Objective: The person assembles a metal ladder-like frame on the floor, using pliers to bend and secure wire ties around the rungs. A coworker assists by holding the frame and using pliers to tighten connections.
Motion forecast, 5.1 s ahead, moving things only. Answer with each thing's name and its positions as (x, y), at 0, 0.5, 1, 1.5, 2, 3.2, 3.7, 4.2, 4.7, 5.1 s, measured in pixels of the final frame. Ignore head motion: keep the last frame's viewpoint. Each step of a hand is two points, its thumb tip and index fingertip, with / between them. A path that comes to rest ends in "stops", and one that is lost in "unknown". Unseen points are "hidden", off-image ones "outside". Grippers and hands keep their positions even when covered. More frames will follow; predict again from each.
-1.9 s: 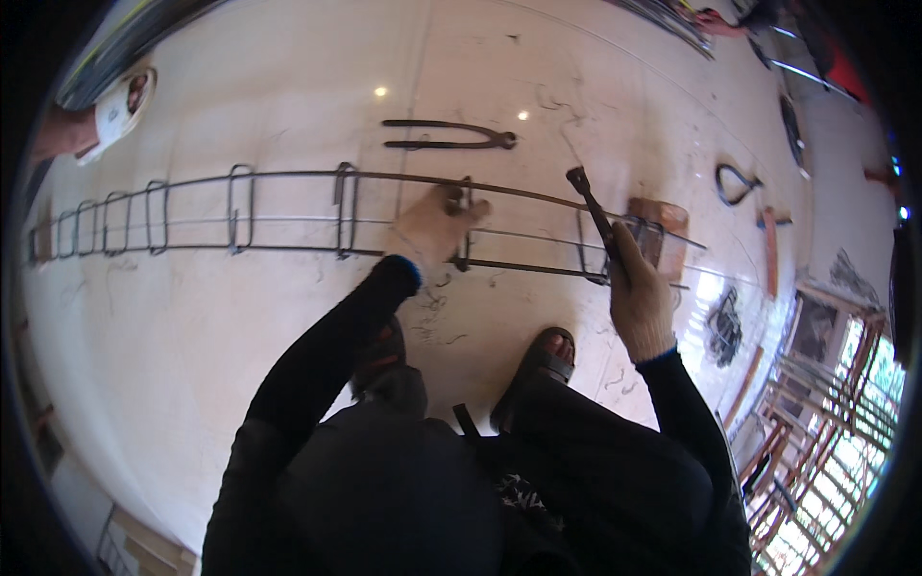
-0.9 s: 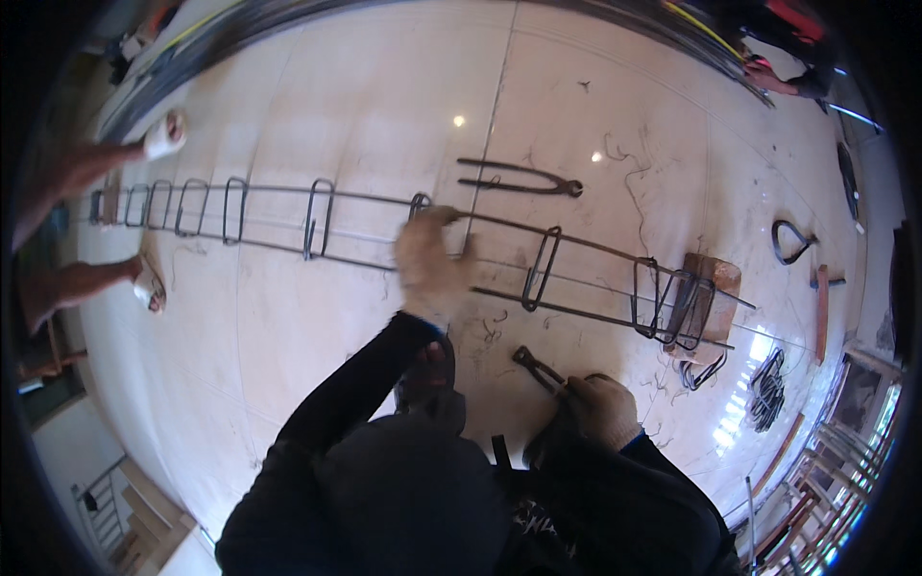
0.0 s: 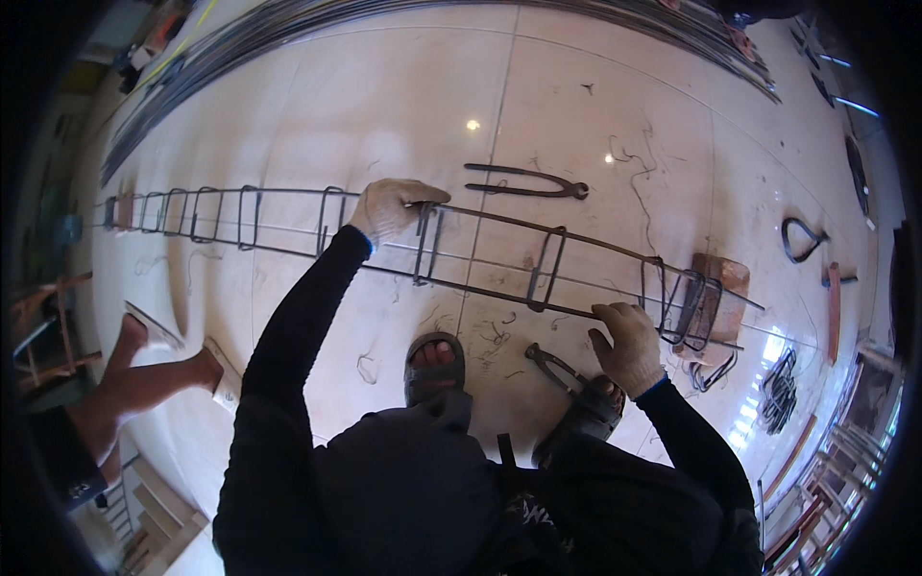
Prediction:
long rebar cage frame: (428, 243) (404, 241) (371, 237) (386, 234) (486, 257) (507, 261) (545, 259) (535, 256) (516, 259) (516, 259)
left hand: (430, 209)/(443, 199) (441, 204)/(447, 194) (435, 209)/(417, 213) (418, 227)/(414, 215) (413, 213)/(394, 193) (398, 205)/(385, 214) (564, 310)/(593, 275) (596, 287)/(575, 277) (587, 216)/(592, 245) (602, 242)/(602, 276)
right hand: (595, 335)/(597, 310) (596, 331)/(596, 309) (601, 327)/(599, 305) (593, 334)/(592, 309) (639, 308)/(651, 297) (695, 323)/(701, 324) (703, 317)/(702, 323) (695, 324)/(700, 322) (587, 385)/(598, 376) (576, 389)/(577, 383)

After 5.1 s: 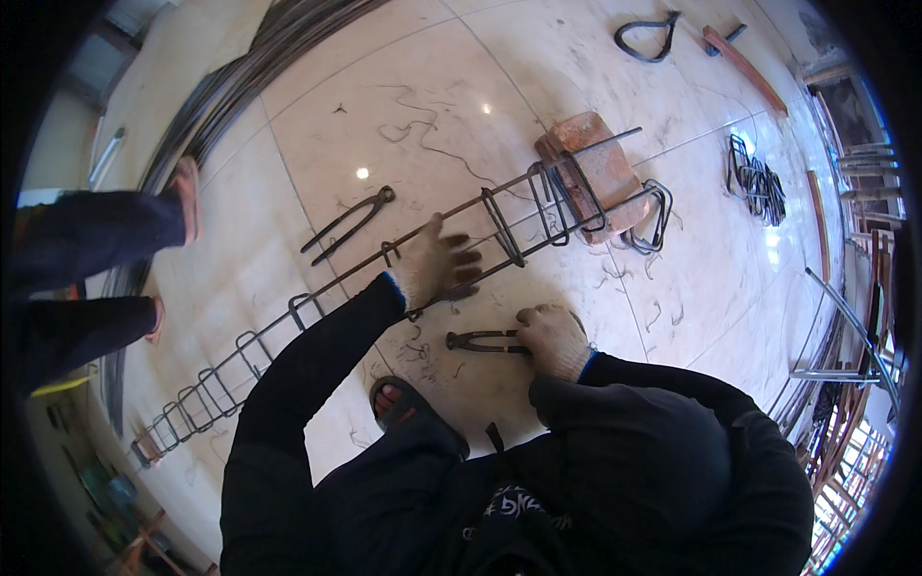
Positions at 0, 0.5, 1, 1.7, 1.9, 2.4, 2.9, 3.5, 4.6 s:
long rebar cage frame: (389, 285) (374, 288) (327, 304) (384, 288) (395, 281) (398, 281) (395, 277) (395, 276) (393, 289)
black steel pincers: (488, 341) (490, 339) (492, 333) (502, 330) (519, 318) (595, 277) (625, 237) (612, 234) (630, 225)
rectangular steel stirrup: (582, 192) (582, 192) (582, 192) (582, 192) (582, 192) (582, 192) (582, 192) (582, 192) (602, 199)
left hand: (444, 214)/(476, 237) (459, 292)/(447, 259) (493, 290)/(478, 263) (443, 204)/(474, 227) (437, 196)/(476, 221) (449, 195)/(494, 209) (463, 209)/(498, 209) (452, 196)/(487, 198) (451, 201)/(499, 208)
right hand: (530, 344)/(527, 338) (532, 344)/(531, 340) (524, 344)/(529, 335) (543, 344)/(547, 334) (552, 346)/(557, 337) (607, 317)/(615, 316) (626, 287)/(638, 287) (622, 278)/(633, 274) (633, 283)/(650, 285)

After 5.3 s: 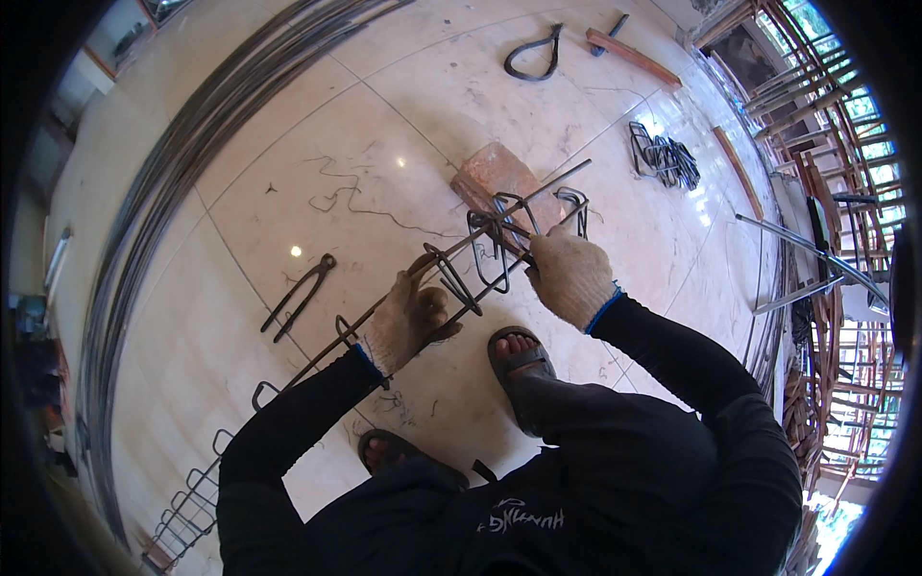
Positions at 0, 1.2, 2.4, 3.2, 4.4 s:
black steel pincers: (507, 238) (560, 199) (618, 277) (599, 285) (599, 285)
rectangular steel stirrup: (516, 223) (592, 166) (528, 152) stops
rectangular steel stirrup: (488, 256) (488, 256) (488, 256) (462, 237) (469, 242)
left hand: (404, 266)/(433, 256) (398, 264)/(437, 257) (392, 258)/(413, 253) (443, 310)/(430, 298) (434, 286)/(407, 251)
right hand: (536, 270)/(547, 258) (573, 235)/(592, 233) (605, 300)/(615, 306) (475, 242)/(481, 221) (598, 317)/(615, 312)

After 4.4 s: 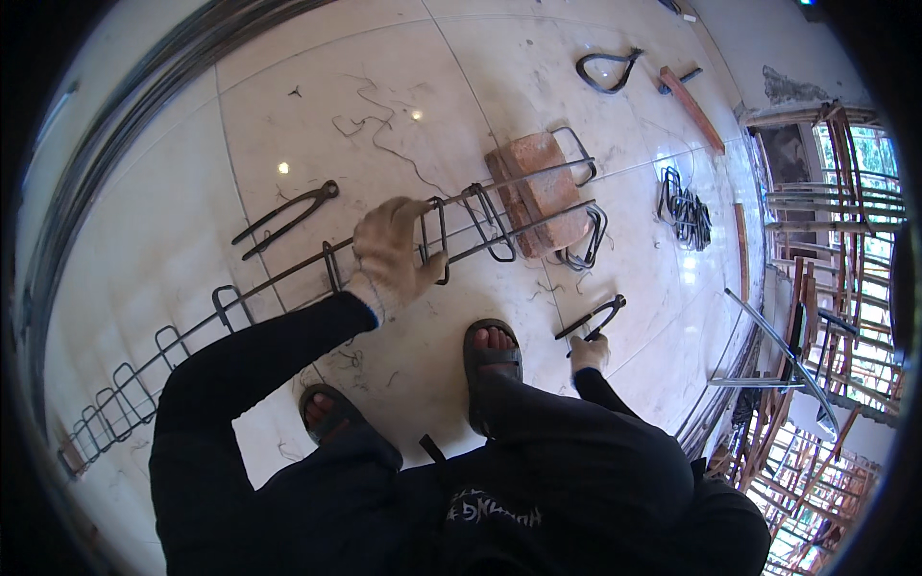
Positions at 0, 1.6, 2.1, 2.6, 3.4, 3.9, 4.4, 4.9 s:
long rebar cage frame: (334, 279) (224, 346) (310, 291) (319, 291) (331, 285) (333, 287) (330, 281) (327, 280)
black steel pincers: (594, 318) hidden (534, 212) (475, 216) (492, 218) (505, 212) (531, 225) (583, 306)
rectangular steel stirrup: (490, 222) (490, 222) (490, 222) (486, 229) (496, 223) (540, 205) stops
left hand: (435, 253)/(422, 207) (559, 313)/(551, 308) (416, 235)/(424, 263) (378, 201)/(418, 223) (389, 215)/(423, 209) (386, 217)/(421, 210) (379, 208)/(411, 206) (374, 201)/(408, 208)
right hand: (573, 335)/(589, 336) (537, 287)/(522, 261) (570, 233)/(558, 223) (518, 230)/(520, 228) (516, 246)/(527, 240) (529, 243)/(542, 243) (548, 263)/(554, 257) (565, 334)/(579, 329)

